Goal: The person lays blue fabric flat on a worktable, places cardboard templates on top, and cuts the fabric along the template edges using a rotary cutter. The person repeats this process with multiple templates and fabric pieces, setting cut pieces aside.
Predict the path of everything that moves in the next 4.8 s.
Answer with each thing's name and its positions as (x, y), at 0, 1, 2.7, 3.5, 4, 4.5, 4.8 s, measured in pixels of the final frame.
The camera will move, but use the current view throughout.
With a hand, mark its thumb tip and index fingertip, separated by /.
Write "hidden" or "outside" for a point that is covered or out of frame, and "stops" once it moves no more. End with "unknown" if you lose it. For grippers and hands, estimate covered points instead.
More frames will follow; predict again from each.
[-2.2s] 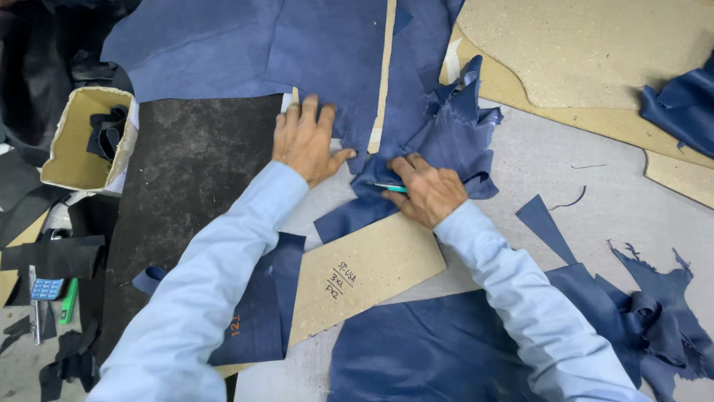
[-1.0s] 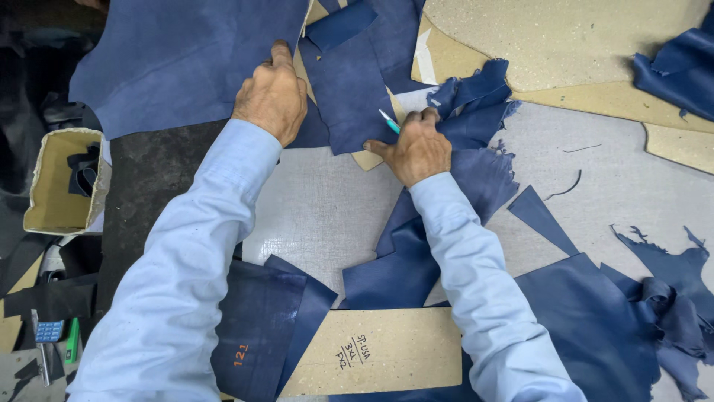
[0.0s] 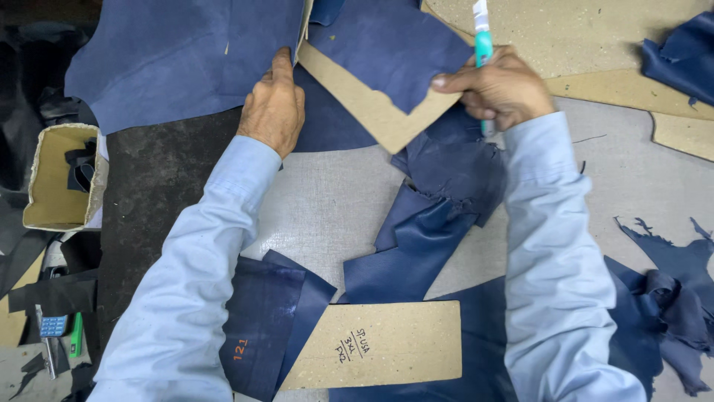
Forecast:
teal utility knife: (483, 47) outside hidden outside (533, 284) (516, 392) (521, 368)
cardboard template marked SP-USA: (366, 344) (291, 259) stops
cardboard template with triangular hole: (379, 106) (676, 251) outside (590, 348) (450, 360) (434, 334) (434, 333)
matte blue leather panel: (390, 47) outside hidden outside stops
left hand: (290, 88)/(279, 51) (366, 233)/(355, 196) outside/(383, 344) outside/(400, 391) (366, 377)/(346, 333) (349, 391)/(332, 329) (360, 397)/(329, 338)
right hand: (440, 86)/(458, 88) (700, 204)/outside outside (694, 373)/(698, 361) (530, 285)/(532, 271) (519, 383)/(523, 353) (527, 370)/(522, 332)

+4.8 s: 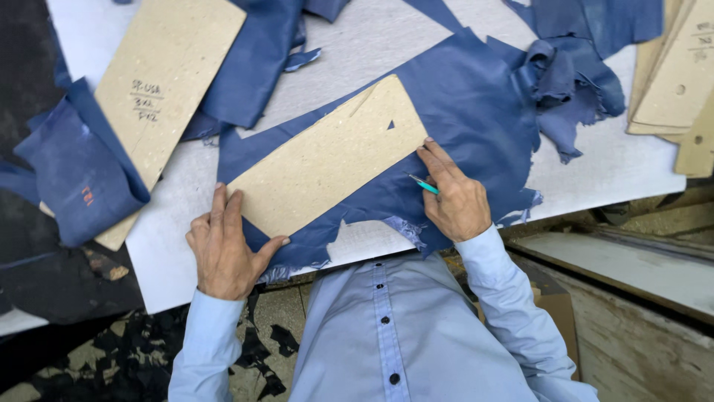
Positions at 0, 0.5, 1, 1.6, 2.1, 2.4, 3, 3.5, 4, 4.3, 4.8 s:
teal utility knife: (425, 184) (434, 179) (341, 159) (406, 151) (443, 167) (439, 160) (435, 177) (430, 180) (429, 176) (471, 149) (253, 176)
cardboard template with triangular hole: (326, 156) (329, 154) (328, 158) (355, 119) (334, 164) (327, 171) (323, 171) (321, 172) (323, 169) (325, 167) (346, 154)
left hand: (285, 246)/(237, 195) (244, 231)/(209, 200) (283, 253)/(259, 235) (297, 253)/(265, 236) (302, 253)/(255, 222) (293, 255)/(251, 218) (280, 255)/(240, 214) (275, 258)/(237, 216) (278, 257)/(239, 216) (308, 249)/(254, 211) (393, 235)/(335, 187)
right hand: (432, 187)/(423, 149) (433, 169)/(424, 141) (356, 193)/(331, 119) (368, 162)/(382, 165) (412, 166)/(414, 148) (426, 159)/(423, 131) (427, 166)/(419, 140) (424, 168)/(418, 142) (423, 166)/(419, 138) (454, 159)/(463, 132) (291, 174)/(262, 164)

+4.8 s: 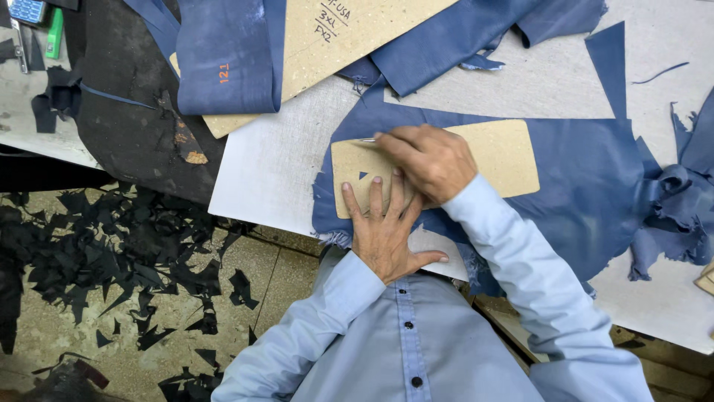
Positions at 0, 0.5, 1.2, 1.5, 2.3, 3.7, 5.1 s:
teal utility knife: (368, 141) (438, 136) (526, 131) (530, 184) (529, 208) (326, 283) (470, 266)
cardboard template with triangular hole: (446, 165) (425, 174) (418, 173) (415, 174) (432, 165) (415, 211) (439, 177)
left hand: (445, 259)/(420, 189) (441, 270)/(419, 195) (423, 273)/(411, 192) (415, 277)/(407, 193) (384, 219)/(419, 181) (397, 208)/(470, 194) (385, 136)/(399, 111)
right hand: (400, 158)/(385, 135) (413, 160)/(393, 135) (548, 148)/(537, 125) (533, 202)/(539, 184) (523, 225)/(535, 212) (320, 280)/(343, 271) (462, 256)/(476, 248)

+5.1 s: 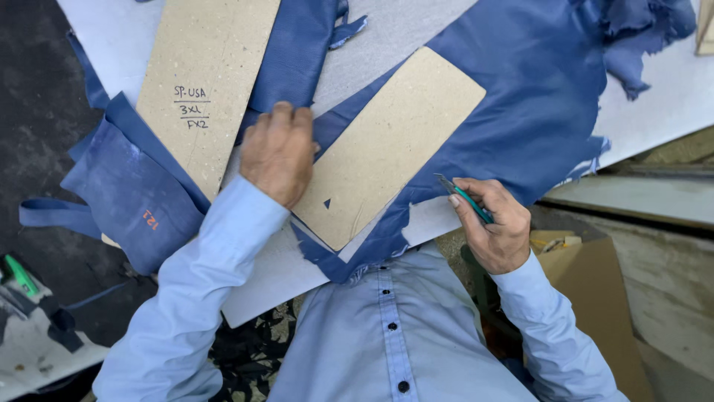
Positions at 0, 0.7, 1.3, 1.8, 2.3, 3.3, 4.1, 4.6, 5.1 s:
teal utility knife: (469, 201) (468, 115) (516, 129) (627, 98) (508, 139) (464, 172) (434, 189) (482, 67) (433, 142)
cardboard template with triangular hole: (387, 145) (370, 147) (382, 175) (596, 15) outside stops
large ragged blue leather sheet: (513, 112) (513, 112) (513, 112) (513, 112) (489, 101) (508, 96) (491, 123) stops
rectangular blue leather panel: hidden hidden hidden (364, 159) (350, 152) (378, 159) (375, 249) (339, 127) (339, 127)
tapered blue leather strip: hidden (315, 124) (317, 116) (252, 93) stops
left hand: (316, 148)/(310, 119) (289, 150)/(274, 138) (268, 145)/(261, 141) (296, 180)/(267, 168) (276, 203)/(252, 195) (372, 147)/(346, 150) (379, 265)/(377, 238) (174, 157)/(145, 143) outside
right hand: (456, 197)/(462, 183) (436, 131)/(462, 81) (489, 135)/(488, 130) (603, 87)/(620, 67) (486, 131)/(500, 110) (441, 179)/(463, 183) (419, 226)/(397, 196) (444, 66)/(451, 36) (409, 140)/(412, 119)

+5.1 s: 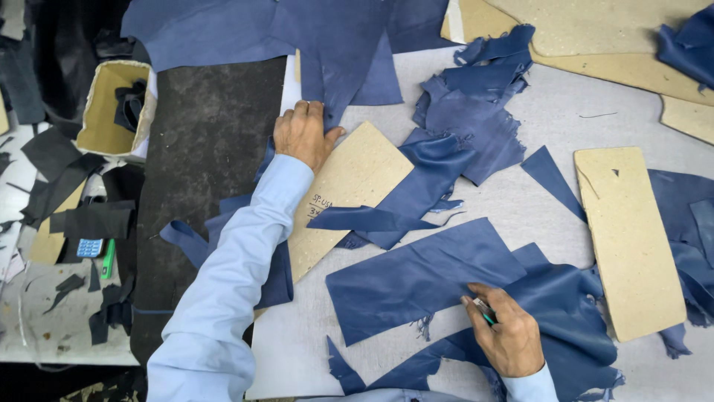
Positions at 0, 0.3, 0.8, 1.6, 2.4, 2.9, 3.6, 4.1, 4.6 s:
teal utility knife: (485, 313) (484, 319) (504, 295) (476, 322) (529, 108) (571, 209) (627, 341) (709, 291) outside
cardboard template marked SP-USA: (335, 192) (335, 192) (335, 192) (335, 192) (322, 179) (274, 146) stops
rectangular blue leather panel: (418, 279) (418, 279) (418, 279) (418, 279) (418, 279) (418, 279) (421, 282) (362, 261) (335, 256)
tapered blue leather strip: (363, 220) (363, 220) (431, 261) (415, 287) stops
folded blue leather marked 121: (251, 251) (251, 251) (251, 251) (234, 266) (252, 228) (240, 212) (232, 228) stops
long ragged blue leather scrap: (446, 145) (446, 145) (446, 145) (446, 145) (463, 140) (487, 155) (522, 176) stops
matte blue leather panel: (683, 212) (683, 212) (683, 212) (683, 212) (683, 212) (683, 212) (683, 212) (683, 212) (698, 206)
left hand: (340, 132)/(318, 110) (349, 160)/(328, 128) (416, 307)/(414, 283) (210, 292)/(204, 290) (249, 242)/(238, 210) (246, 232)/(227, 194) (350, 292)/(326, 264) (302, 262)/(281, 236) (272, 255)/(245, 234)
right hand: (465, 301)/(473, 285) (466, 305)/(475, 289) (476, 282)/(490, 259) (455, 306)/(462, 283) (509, 120)/(487, 112) unknown

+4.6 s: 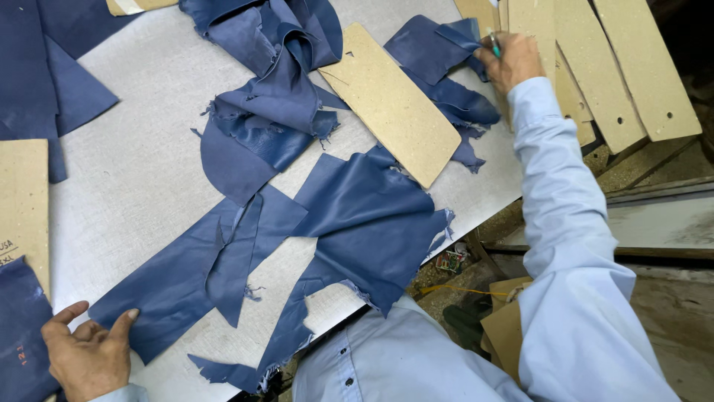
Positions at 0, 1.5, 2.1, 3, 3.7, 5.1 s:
teal utility knife: (495, 47) (541, 229) (216, 328) (340, 247) (310, 199) (288, 166)
rectangular blue leather panel: (190, 277) (219, 250) (219, 250) (219, 250) (219, 263) (215, 223)
tapered blue leather strip: (232, 266) (93, 162) (95, 150) stops
matte blue leather panel: (435, 47) (442, 203) (233, 257) (227, 256) (236, 257) (236, 199)
left hand: (132, 318)/(81, 319) (112, 162)/(77, 151) (167, 296)/(193, 263) (191, 298)/(153, 279) (196, 303)/(140, 288) (97, 55)/(7, 23)
right hand: (474, 43)/(481, 39) (499, 213)/(504, 199) (214, 321)/(193, 291) (277, 265)/(272, 248) (290, 216)/(311, 193) (286, 176)/(246, 157)

